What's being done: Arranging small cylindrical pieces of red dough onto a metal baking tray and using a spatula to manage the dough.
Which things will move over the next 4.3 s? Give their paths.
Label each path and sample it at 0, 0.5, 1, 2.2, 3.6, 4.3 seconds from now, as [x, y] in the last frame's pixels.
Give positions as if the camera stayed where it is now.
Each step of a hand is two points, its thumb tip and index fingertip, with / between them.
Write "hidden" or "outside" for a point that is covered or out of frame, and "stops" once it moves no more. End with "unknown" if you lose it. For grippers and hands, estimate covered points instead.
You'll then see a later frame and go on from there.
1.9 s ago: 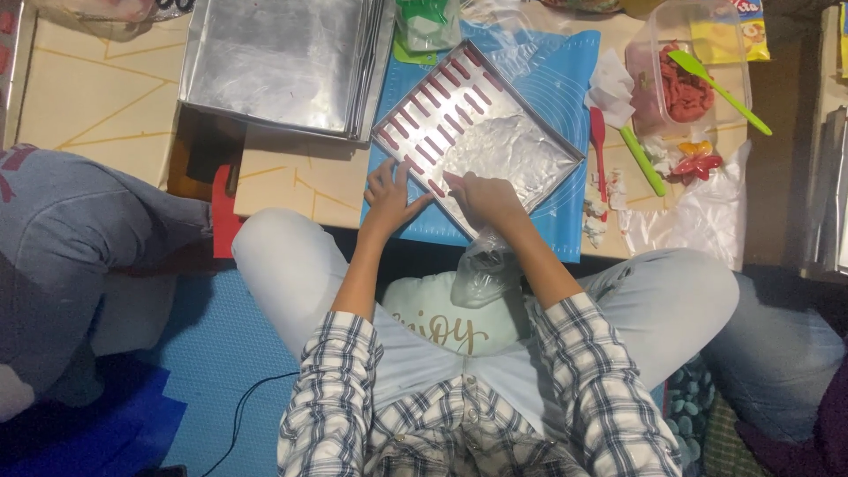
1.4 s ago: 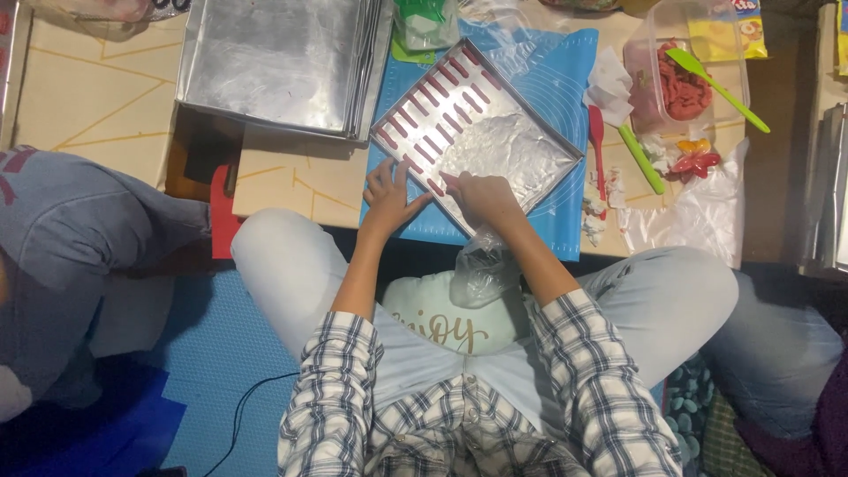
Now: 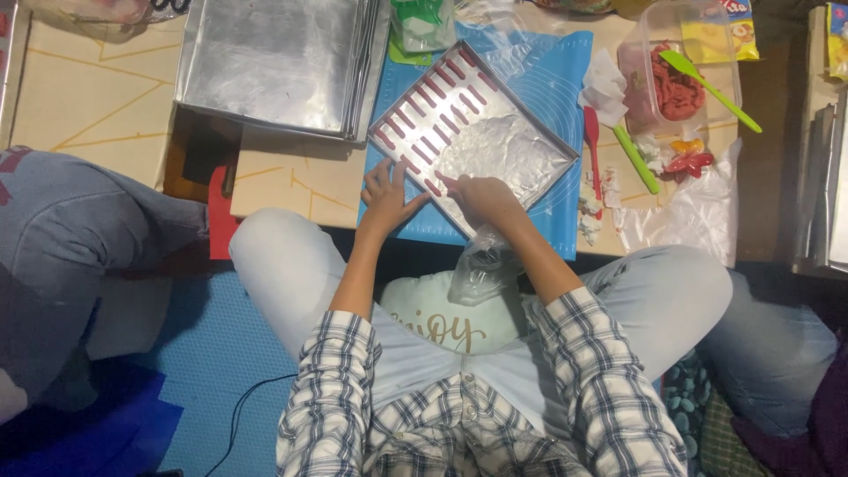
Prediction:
clear plastic piping bag: [485, 244] [488, 244] [491, 245] [509, 247] [485, 236] [486, 236]
right hand: [436, 191]/[460, 196] [438, 192]/[462, 197] [449, 193]/[471, 199] [462, 197]/[479, 205] [447, 173]/[466, 183] [445, 174]/[468, 182]

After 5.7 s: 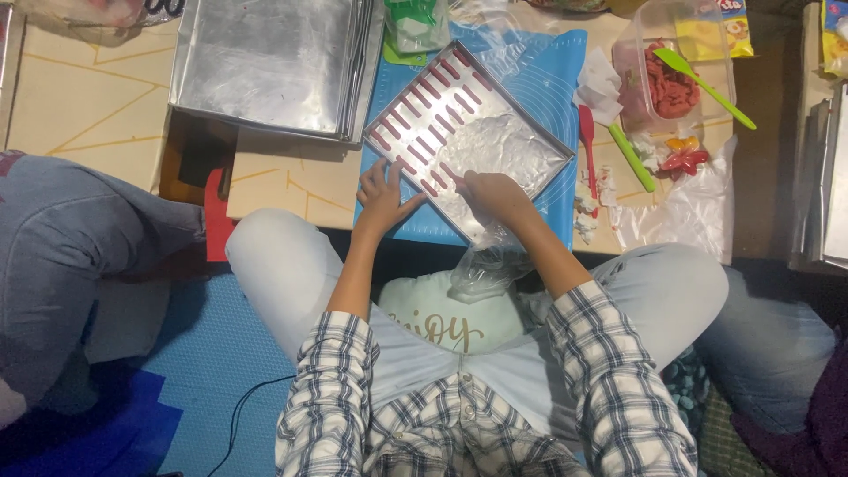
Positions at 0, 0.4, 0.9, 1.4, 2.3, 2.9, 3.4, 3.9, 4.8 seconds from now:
clear plastic piping bag: [494, 244] [500, 242] [493, 231] [490, 230] [491, 232] [492, 234] [493, 235] [497, 236] [501, 222]
right hand: [459, 184]/[475, 190] [461, 183]/[476, 196] [470, 157]/[486, 168] [458, 163]/[476, 172] [457, 166]/[476, 171] [459, 169]/[478, 174] [464, 175]/[482, 179] [470, 179]/[484, 182] [468, 149]/[484, 161]

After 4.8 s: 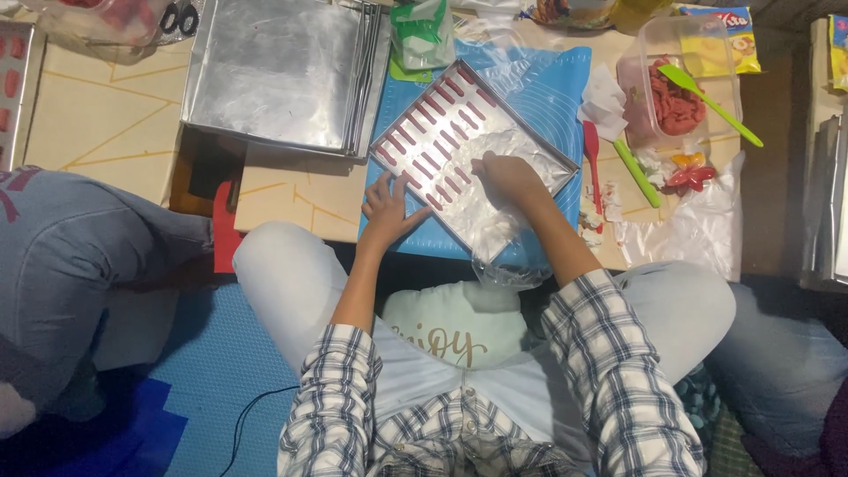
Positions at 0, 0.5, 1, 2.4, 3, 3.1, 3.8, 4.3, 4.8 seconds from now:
clear plastic piping bag: [506, 236] [503, 236] [505, 238] [512, 248] [526, 255] [547, 257] [566, 262] [558, 266] [554, 232]
left hand: [432, 206]/[408, 179] [433, 206]/[409, 180] [433, 206]/[407, 179] [433, 206]/[408, 180] [429, 198]/[405, 174] [424, 193]/[404, 166] [417, 183]/[394, 158] [546, 330]/[537, 245] [520, 274]/[530, 233]
right hand: [473, 164]/[490, 176] [468, 165]/[485, 174] [468, 169]/[486, 175] [496, 194]/[495, 186] [499, 179]/[509, 197] [538, 185]/[537, 196] [586, 194]/[582, 206] [617, 177]/[597, 185] [613, 172]/[604, 173]

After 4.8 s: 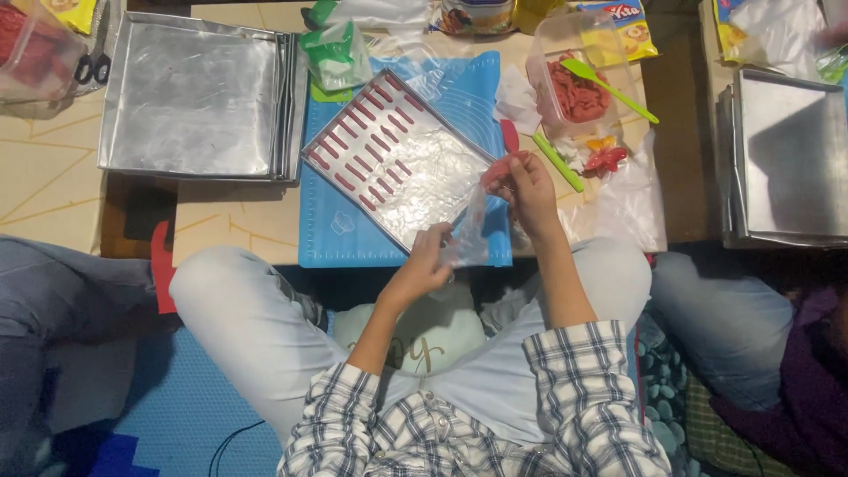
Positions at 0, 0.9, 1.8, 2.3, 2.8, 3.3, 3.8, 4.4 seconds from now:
clear plastic piping bag: [473, 223] [461, 214] [445, 219] [450, 188] [452, 217] [415, 214] stops
green silicone spatula: [607, 87] [607, 87] [607, 87] [591, 96] [586, 94] [573, 106] [571, 116] [581, 112]
left hand: [450, 267]/[452, 227] [443, 207]/[451, 200] [420, 187]/[449, 188] [420, 167]/[439, 164] [456, 204]/[445, 173] [527, 173]/[530, 140] [571, 151]/[568, 147] [564, 155]/[565, 147]
right hand: [514, 158]/[508, 160] [493, 182]/[485, 180] [475, 187]/[473, 179] [605, 121]/[611, 110] [602, 117]/[599, 97] [594, 115]/[586, 118] [592, 133]/[581, 129] [614, 115]/[609, 117]

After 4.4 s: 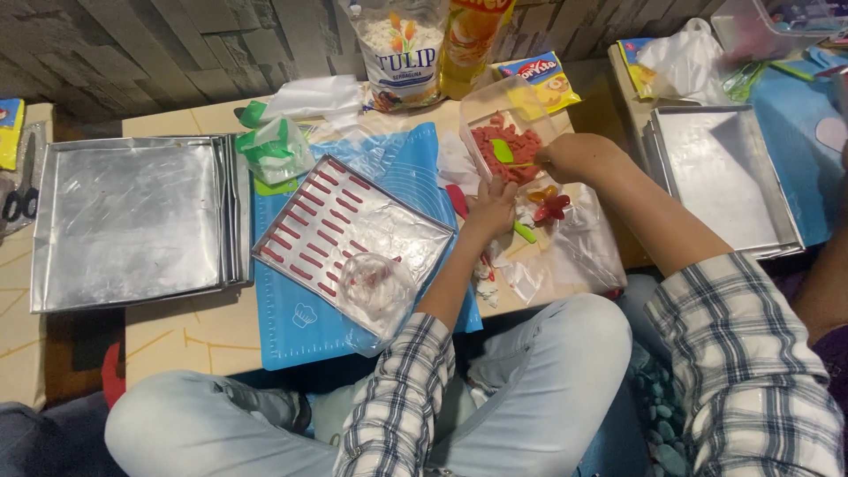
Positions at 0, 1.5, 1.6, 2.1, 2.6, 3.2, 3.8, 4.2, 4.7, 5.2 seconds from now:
metal baking tray with red dough strips: [354, 245] [354, 245] [354, 245] [354, 245] [354, 245] [352, 251] [290, 224] [190, 232] [170, 257] [170, 234]
green silicone spatula: [519, 159] [519, 162] [519, 159] [504, 152] [518, 173] [481, 191] [477, 192] [469, 197] [429, 241] [429, 243]
red silicone spatula: [460, 205] [460, 205] [460, 205] [460, 205] [460, 205] [460, 205] [460, 205] [460, 205] [460, 205] [475, 227]
left hand: [511, 205]/[511, 197] [509, 211]/[512, 194] [509, 211]/[511, 193] [506, 213]/[508, 195] [289, 308]/[289, 315] [296, 285]/[289, 291] [199, 227]/[194, 219] [82, 227]/[81, 217] [71, 251]/[65, 245] [224, 155]/[223, 146]
right hand: [546, 167]/[542, 167] [544, 191]/[540, 181] [542, 185]/[538, 173] [512, 176]/[507, 151] [530, 197]/[519, 167] [500, 219]/[481, 188] [491, 216]/[475, 189] [487, 218]/[471, 197] [440, 255]/[424, 235] [470, 235]/[472, 218]

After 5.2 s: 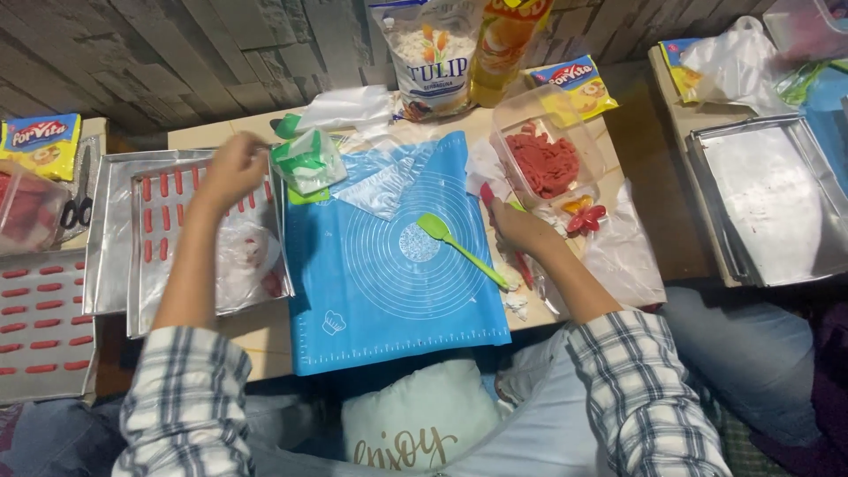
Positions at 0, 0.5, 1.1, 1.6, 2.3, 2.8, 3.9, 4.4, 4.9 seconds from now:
red silicone spatula: [504, 228] [620, 167] [610, 160] [596, 163] [420, 234] [386, 276] [370, 247] [371, 242] [360, 273]
clear plastic tub of red dough: [546, 151] [546, 151] [548, 143] [523, 170] [394, 267] [385, 268] stops
left hand: [264, 155]/[264, 146] [463, 144]/[459, 149] [518, 153]/[509, 141] [487, 174]/[490, 138] [371, 298]/[351, 268] [398, 327]/[354, 265] [390, 319]/[377, 315] [396, 319]/[367, 291] [404, 322]/[373, 288]
right hand: [496, 236]/[498, 219] [595, 173]/[598, 161] [585, 169]/[584, 154] [570, 163]/[570, 164] [425, 232]/[440, 229] [417, 267]/[416, 262] [387, 246]/[378, 238] [405, 238]/[399, 234] [406, 274]/[389, 266]

